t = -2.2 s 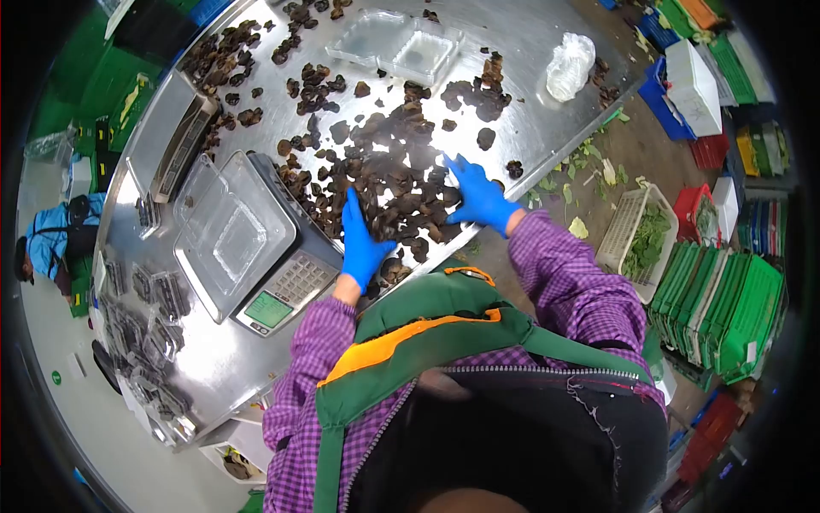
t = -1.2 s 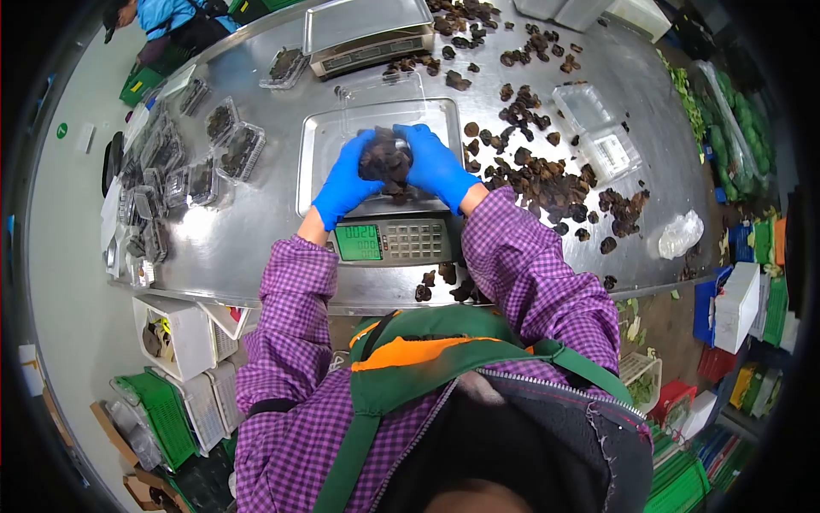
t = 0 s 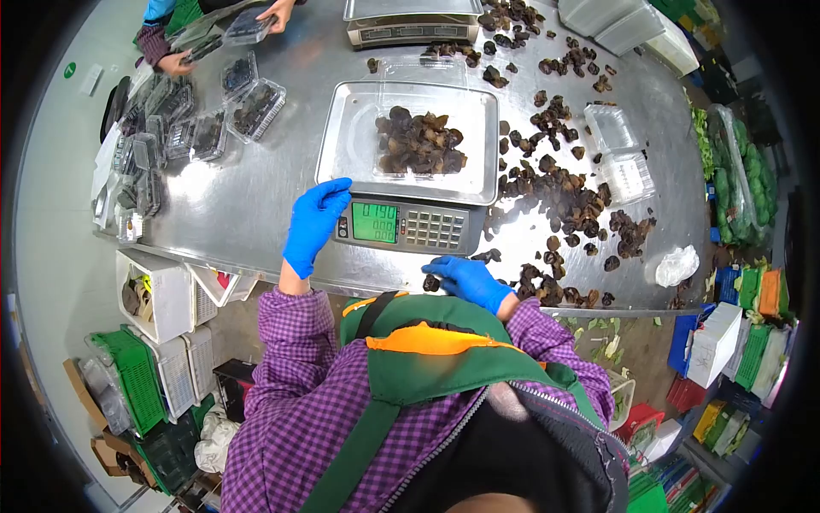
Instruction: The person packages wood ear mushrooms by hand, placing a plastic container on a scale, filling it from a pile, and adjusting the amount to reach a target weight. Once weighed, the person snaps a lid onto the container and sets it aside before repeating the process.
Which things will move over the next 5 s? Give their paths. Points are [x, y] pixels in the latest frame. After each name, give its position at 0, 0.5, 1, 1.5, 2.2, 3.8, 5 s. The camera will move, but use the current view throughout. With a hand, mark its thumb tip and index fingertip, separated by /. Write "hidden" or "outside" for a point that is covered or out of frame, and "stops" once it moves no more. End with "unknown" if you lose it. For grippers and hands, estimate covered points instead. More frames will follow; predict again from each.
clear plastic clamshell container: [420, 137] [420, 137] [421, 138] [417, 144] [410, 139] [266, 82] [259, 109]
handful of wood ear mushrooms: [420, 141] [420, 141] [420, 141] [418, 141] [409, 133] [266, 82] [256, 109]
left hand: [345, 196]/[345, 182] [344, 172]/[346, 158] [363, 80]/[368, 81] [373, 159]/[368, 131] [361, 166]/[358, 143] [243, 99]/[243, 92] [566, 215]/[578, 161]
right hand: [443, 285]/[426, 270] [432, 289]/[427, 283] [474, 268]/[475, 252] [470, 165]/[475, 158] [529, 175]/[525, 167] [453, 171]/[445, 136] [565, 206]/[579, 165]

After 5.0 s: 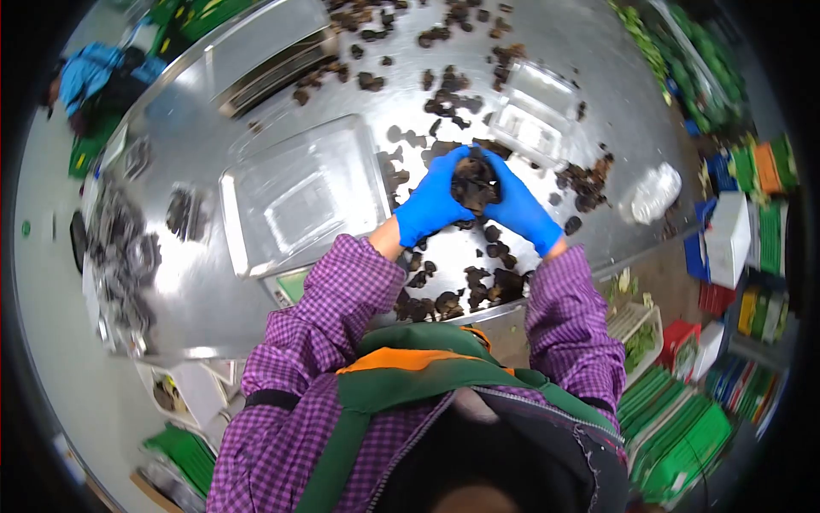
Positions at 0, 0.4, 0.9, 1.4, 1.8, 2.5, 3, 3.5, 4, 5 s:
clear plastic clamshell container: [302, 205] [302, 205] [281, 202] [290, 203] [290, 203] [290, 203] [287, 207] [282, 207] [284, 201] [290, 199]
handful of wood ear mushrooms: [474, 182] [295, 205] [285, 209] stops
left hand: [474, 218]/[469, 148] [314, 238]/[282, 172] [253, 233]/[235, 193] [253, 257]/[238, 230] [268, 259]/[253, 230] [218, 235]/[217, 218] [196, 183]/[215, 165] [196, 201]/[211, 181] [201, 191]/[216, 174] [246, 254]/[239, 233]
right hand: [473, 205]/[474, 150] [313, 216]/[288, 166] [429, 145]/[459, 111] [410, 171]/[413, 163] [298, 208]/[295, 190] [386, 175]/[381, 159] [385, 193]/[383, 186] [317, 185]/[306, 171] [321, 169]/[321, 139] [444, 159]/[442, 139]

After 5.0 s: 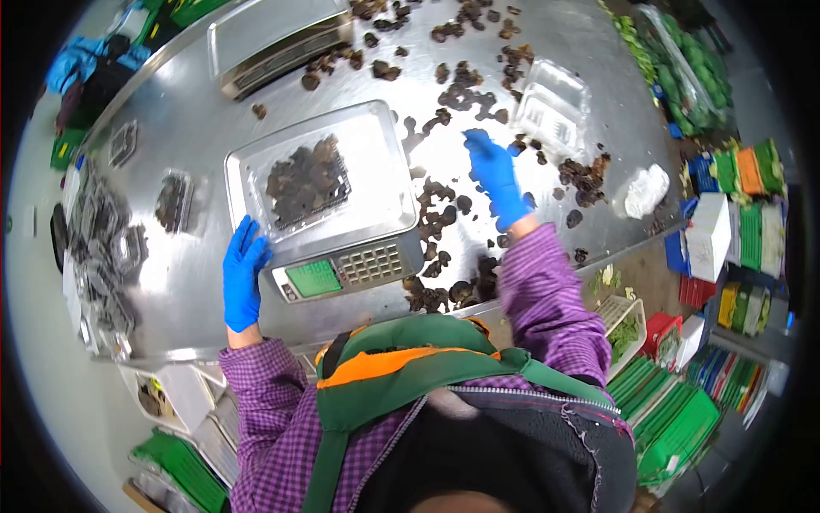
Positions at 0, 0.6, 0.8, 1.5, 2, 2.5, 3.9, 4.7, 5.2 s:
clear plastic clamshell container: [305, 183] [305, 183] [305, 183] [175, 201] stops
clear plastic clamshell container: hidden [554, 87] [517, 60] [326, 186] [322, 185] [322, 185] [322, 185] [313, 180] [338, 175]
handful of wood ear mushrooms: [306, 181] [306, 181] [302, 182] [173, 201] stops
handful of wood ear mushrooms: hidden hidden hidden hidden hidden [437, 193] [435, 196] [334, 189] [334, 189]
left hand: [259, 242]/[249, 220] [237, 237]/[233, 220] [239, 203]/[234, 193] [150, 226]/[147, 223] [454, 290]/[435, 239] [462, 272]/[430, 219] [441, 224]/[418, 160] [282, 206]/[257, 175] [309, 222]/[290, 199]
right hand: [469, 150]/[468, 131] [553, 118]/[559, 110] [513, 96]/[520, 87] [431, 189]/[437, 148] [529, 168]/[542, 146] [410, 156]/[400, 138] [446, 176]/[438, 156] [435, 129]/[455, 105] [432, 168]/[436, 159]

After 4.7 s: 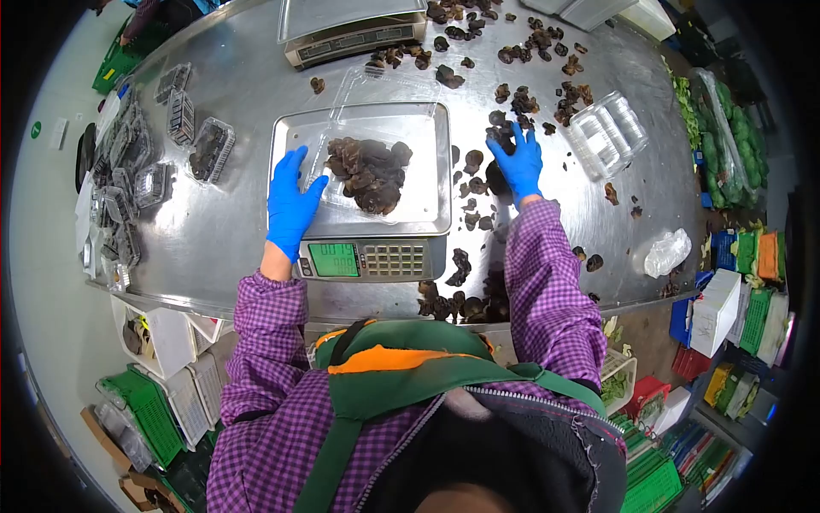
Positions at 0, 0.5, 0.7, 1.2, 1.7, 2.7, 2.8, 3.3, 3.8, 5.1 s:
clear plastic clamshell container: [359, 164] [385, 166] stops
handful of wood ear mushrooms: [369, 173] [369, 173] [369, 173] [369, 173] [369, 173] [369, 173] [369, 173] [369, 173] [394, 178] [387, 176]
left hand: [323, 182]/[306, 145] [346, 204]/[332, 177] [360, 214]/[330, 171] [328, 223]/[313, 191] [288, 186]/[283, 166] [319, 145]/[313, 126] [326, 136]/[319, 121] [329, 136]/[320, 120] [368, 165]/[368, 145] [440, 316]/[453, 282]
right hand: [485, 145]/[510, 127] [476, 181]/[481, 174] [409, 183]/[412, 164] [439, 172]/[440, 143] [454, 263]/[450, 251] [464, 252]/[465, 243] [466, 252]/[466, 242] [414, 171]/[406, 141] [421, 159]/[418, 143] [441, 167]/[439, 153]

